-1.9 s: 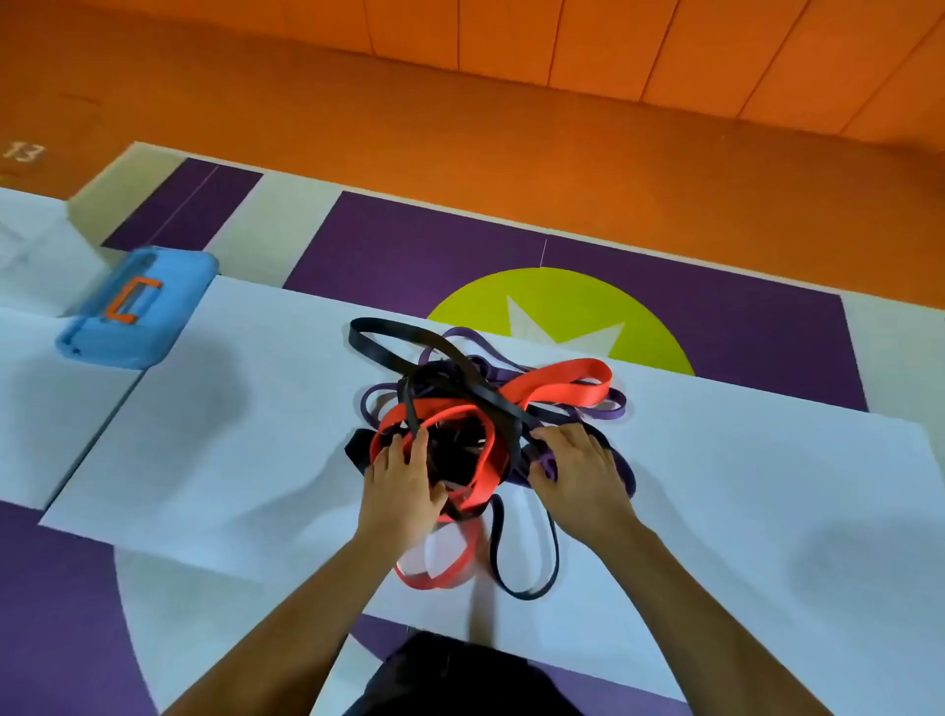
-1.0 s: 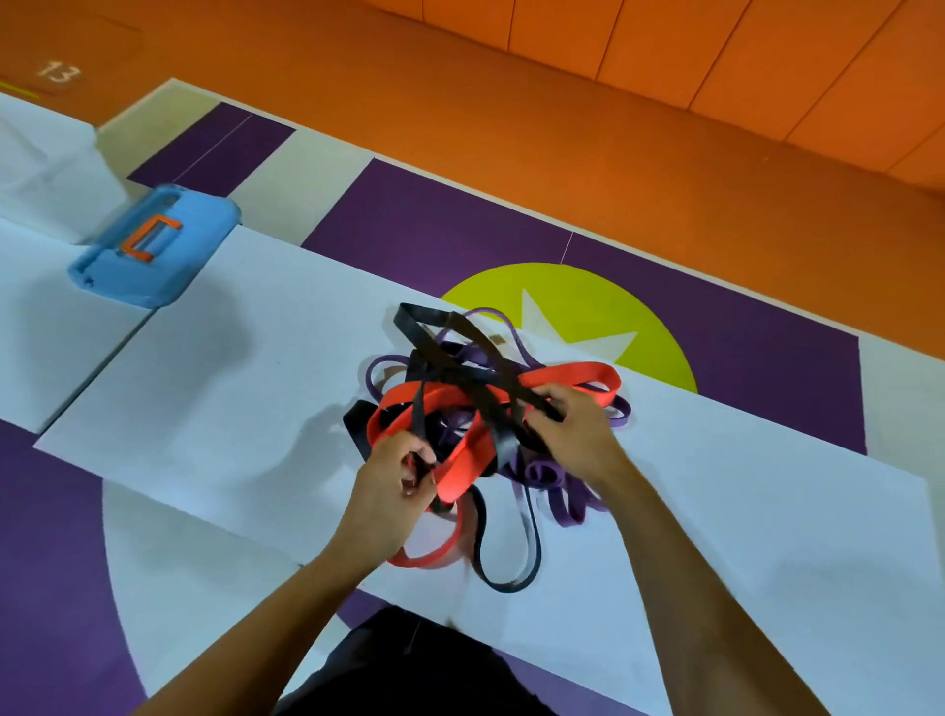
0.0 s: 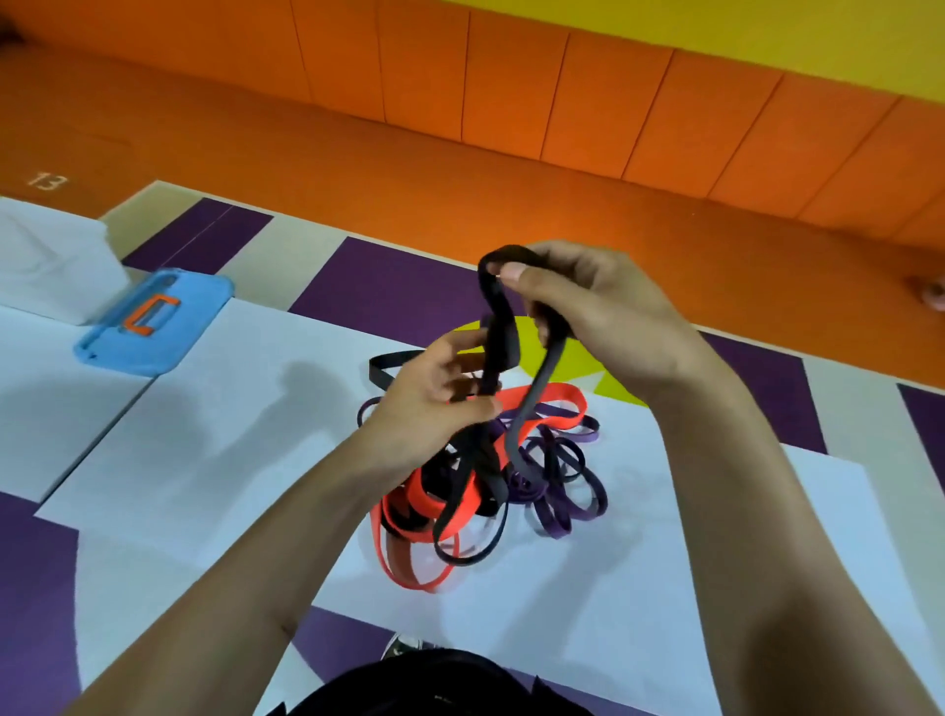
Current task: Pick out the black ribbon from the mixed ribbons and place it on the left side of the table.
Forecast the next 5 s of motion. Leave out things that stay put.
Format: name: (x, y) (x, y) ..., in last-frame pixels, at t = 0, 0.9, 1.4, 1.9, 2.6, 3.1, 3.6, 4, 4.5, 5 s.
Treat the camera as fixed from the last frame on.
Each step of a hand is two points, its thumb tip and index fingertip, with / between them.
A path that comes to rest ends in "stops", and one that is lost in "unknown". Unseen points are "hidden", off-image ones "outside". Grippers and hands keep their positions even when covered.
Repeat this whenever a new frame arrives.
thin black ribbon: (495, 369) (396, 389) (391, 276) (437, 285) (229, 304) (152, 314) (227, 406) stops
wide black ribbon: (458, 465) (458, 465) (458, 465) (458, 465) (458, 465) (458, 465) (458, 465) (380, 369) (408, 389) (420, 336)
red ribbon: (436, 495) (436, 495) (436, 495) (436, 495) (436, 495) (436, 495) (436, 495) (436, 495) (439, 470) (436, 459)
left hand: (494, 406)/(494, 341) (342, 293)/(316, 288) (336, 373)/(334, 391) (504, 351)/(490, 309) (219, 390)/(214, 372) (139, 347)/(131, 340) (222, 401)/(214, 382) (332, 437)/(334, 420) (414, 520)/(410, 509) (396, 507)/(396, 492)
right hand: (507, 269)/(498, 277) (490, 473)/(499, 477) (456, 249)/(434, 224) (411, 162)/(390, 111) (367, 172)/(366, 144) (255, 302)/(248, 282) (315, 425)/(314, 407) (439, 419)/(449, 410) (451, 437)/(461, 432) (478, 379)/(484, 361)

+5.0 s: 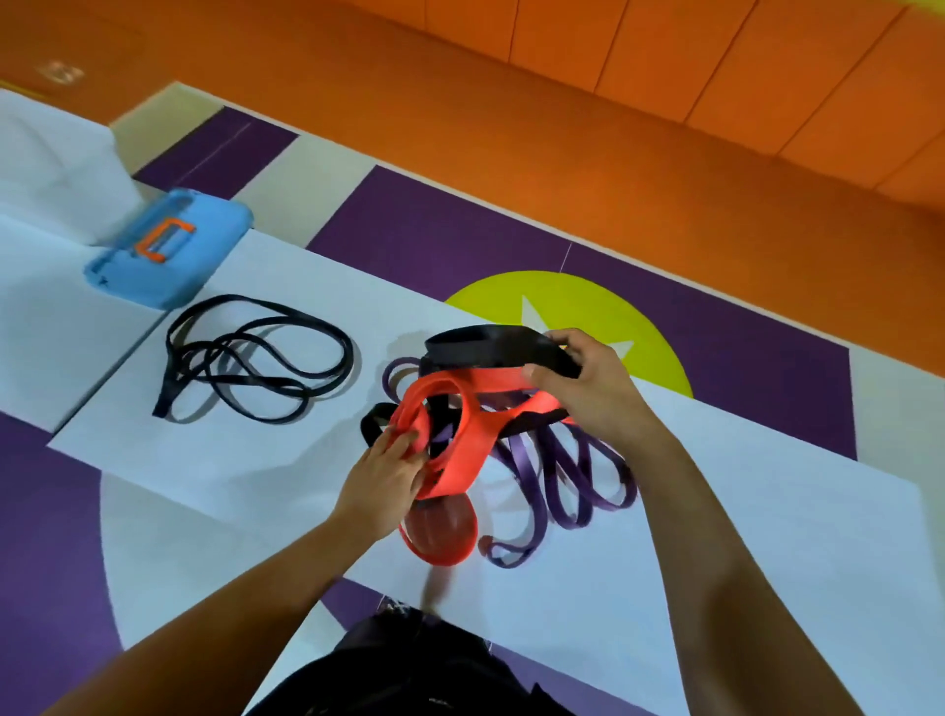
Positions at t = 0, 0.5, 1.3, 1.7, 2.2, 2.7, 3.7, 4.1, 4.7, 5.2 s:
wide black ribbon: (487, 351) (602, 279) (610, 288) (574, 273) (589, 236) (611, 322) (678, 306) (627, 324) (500, 379) (462, 384)
red ribbon: (461, 435) (449, 426) (481, 531) (481, 531) (481, 531) (446, 488) (461, 469) (533, 539) stops
left hand: (414, 481)/(416, 466) (395, 432)/(386, 424) (582, 401)/(575, 396) (650, 229)/(666, 223) (558, 96)/(569, 136) (567, 505)/(547, 426) (472, 421)/(457, 364) (666, 447)/(640, 361) (534, 343)/(530, 342) (467, 337)/(477, 341)
right hand: (525, 368)/(533, 346) (650, 228)/(659, 223) (734, 176)/(703, 177) (652, 291)/(561, 302) (617, 323)/(623, 327) (646, 249)/(656, 284) (722, 265)/(729, 293) (682, 251)/(671, 279) (580, 388)/(579, 400) (588, 394)/(594, 393)

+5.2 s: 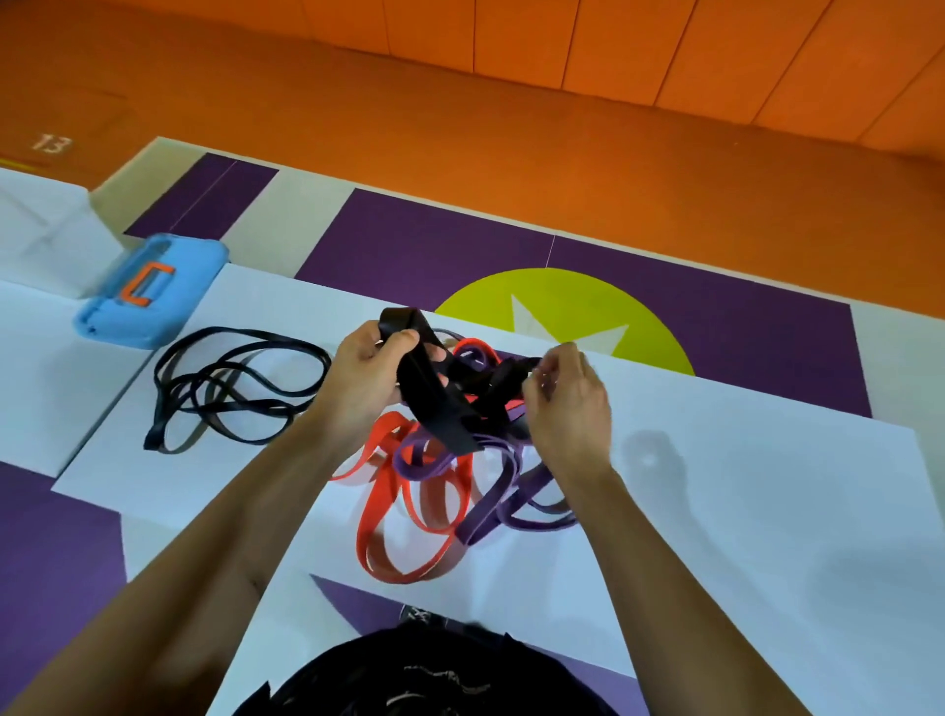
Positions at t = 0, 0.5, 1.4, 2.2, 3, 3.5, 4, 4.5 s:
wide black ribbon: (443, 387) (441, 389) (441, 388) (435, 399) (464, 395) (440, 386) (463, 390) (451, 292)
purple ribbon: (495, 472) (499, 482) (553, 452) (553, 477) (556, 454) (597, 482) (357, 372) (357, 372)
left hand: (407, 333)/(420, 337) (412, 353)/(426, 354) (378, 370)/(374, 367) (402, 396)/(397, 393) (428, 367)/(413, 361) (390, 361)/(373, 355) (433, 385)/(440, 387) (388, 339)/(395, 344)
right hand: (540, 375)/(547, 374) (499, 440)/(480, 404) (704, 404)/(703, 421) (485, 455)/(489, 440) (605, 430)/(590, 430) (723, 434)/(721, 452) (531, 425)/(549, 351) (521, 325)/(521, 323)

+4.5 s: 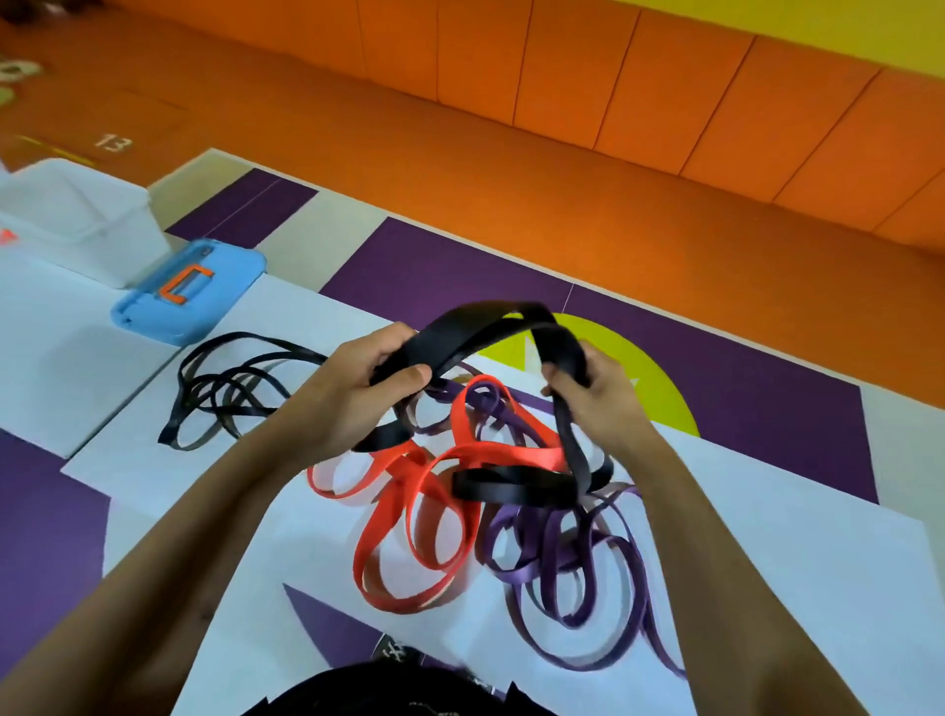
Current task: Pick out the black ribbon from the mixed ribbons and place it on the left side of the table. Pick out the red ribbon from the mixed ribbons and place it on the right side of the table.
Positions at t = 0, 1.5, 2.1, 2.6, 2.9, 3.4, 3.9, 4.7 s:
wide black ribbon: (495, 332) (271, 367) (205, 362) (215, 280) (266, 330) (258, 387) (257, 401) (257, 401)
red ribbon: (428, 487) (428, 487) (428, 487) (428, 487) (428, 487) (428, 487) (446, 470) (467, 467)
purple ribbon: (558, 543) (558, 543) (558, 543) (558, 543) (558, 543) (558, 543) (558, 543) (578, 551)
left hand: (425, 368)/(433, 373) (239, 384)/(225, 323) (194, 341)/(185, 306) (206, 266)/(191, 227) (252, 334)/(242, 302) (272, 432)/(270, 409) (433, 481)/(438, 458) (520, 599)/(547, 553)
right hand: (546, 368)/(547, 366) (399, 379)/(397, 335) (250, 387)/(250, 339) (338, 366)/(337, 343) (364, 373)/(362, 351) (391, 403)/(393, 383) (496, 469)/(499, 447) (608, 549)/(622, 561)

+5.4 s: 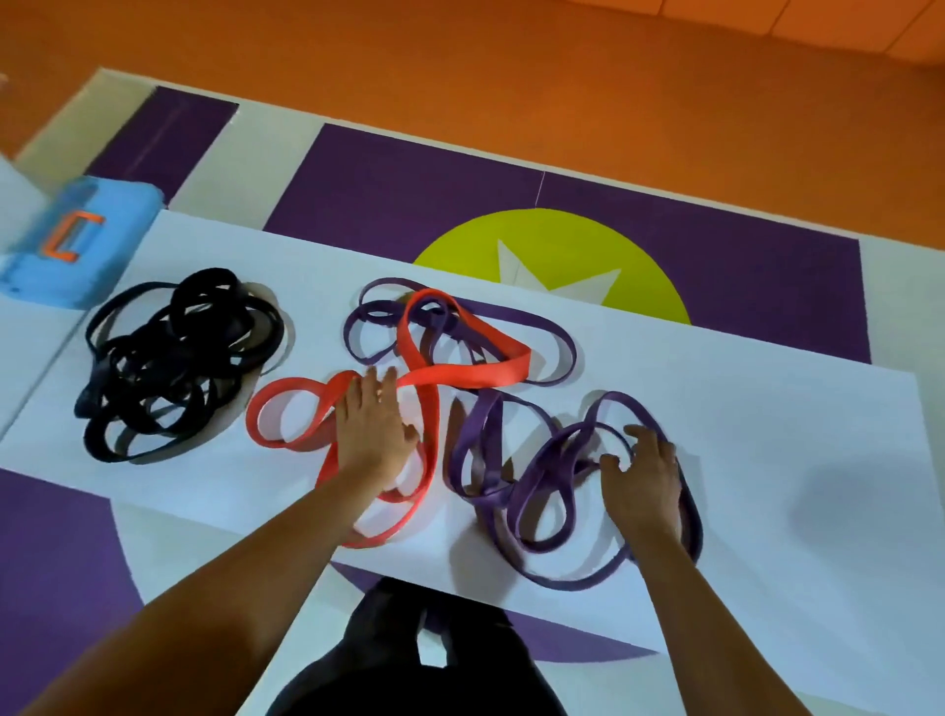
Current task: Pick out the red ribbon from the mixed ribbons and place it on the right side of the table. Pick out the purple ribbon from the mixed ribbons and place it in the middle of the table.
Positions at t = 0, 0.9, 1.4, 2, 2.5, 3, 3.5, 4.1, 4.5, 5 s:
red ribbon: (399, 391) (361, 389) (315, 369) (325, 412) (320, 403) (303, 340) (437, 246) (903, 357) outside (869, 504)
left hand: (421, 429)/(391, 371) (326, 386)/(316, 343) (233, 372)/(223, 320) (271, 449)/(256, 405) (275, 436)/(258, 406) (249, 351)/(234, 327) (439, 228)/(409, 219) outside/(835, 263) outside (600, 473)/(610, 451)
right hand: (607, 463)/(623, 434) (438, 426)/(441, 371) (410, 396)/(421, 381) (413, 395)/(442, 387) (429, 411)/(434, 404) (427, 339)/(431, 336) (508, 265)/(493, 268) (779, 386)/(876, 321) outside (796, 523)/(820, 481)

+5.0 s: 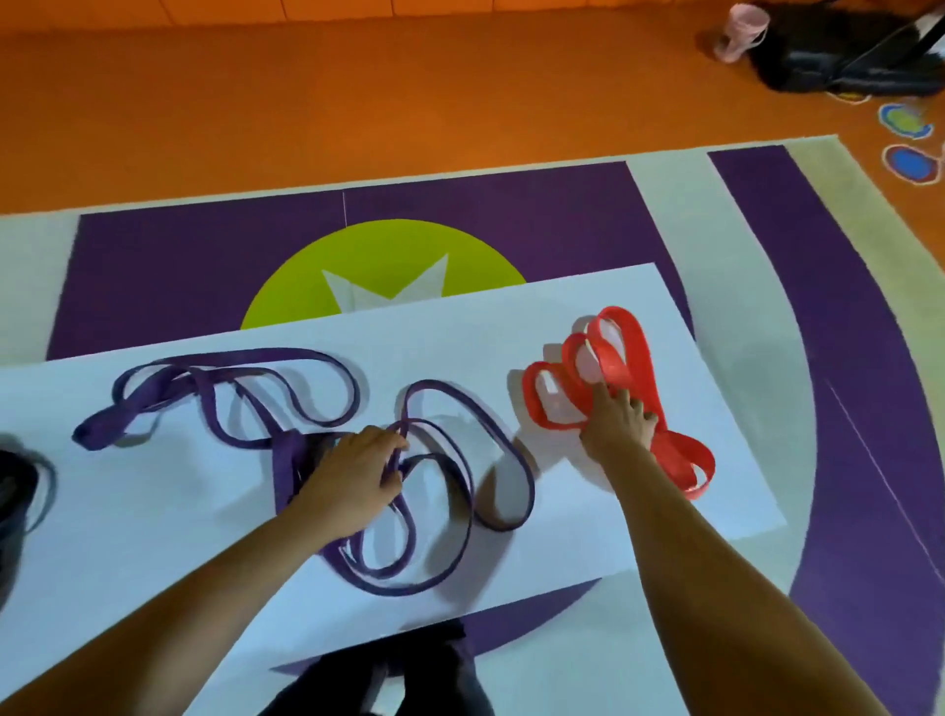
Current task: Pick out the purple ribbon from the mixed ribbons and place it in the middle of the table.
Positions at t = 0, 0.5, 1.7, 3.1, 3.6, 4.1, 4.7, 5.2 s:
red ribbon: (620, 391) (545, 419) (365, 484) stops
purple ribbon: (354, 450) (340, 476) (296, 489) (189, 472) (193, 450) (191, 459) (10, 451) (75, 457)
left hand: (397, 473)/(405, 447) (283, 512)/(309, 454) (183, 551)/(163, 565) (173, 516)/(168, 509) (80, 470)/(56, 465) (56, 539)/(36, 546) outside/(36, 237) outside/(51, 280)
right hand: (589, 430)/(596, 386) (536, 402)/(571, 380) (423, 490)/(456, 420) (226, 428)/(209, 406) (303, 386)/(274, 353) (257, 298)/(237, 264) outside (145, 42)/(202, 133)

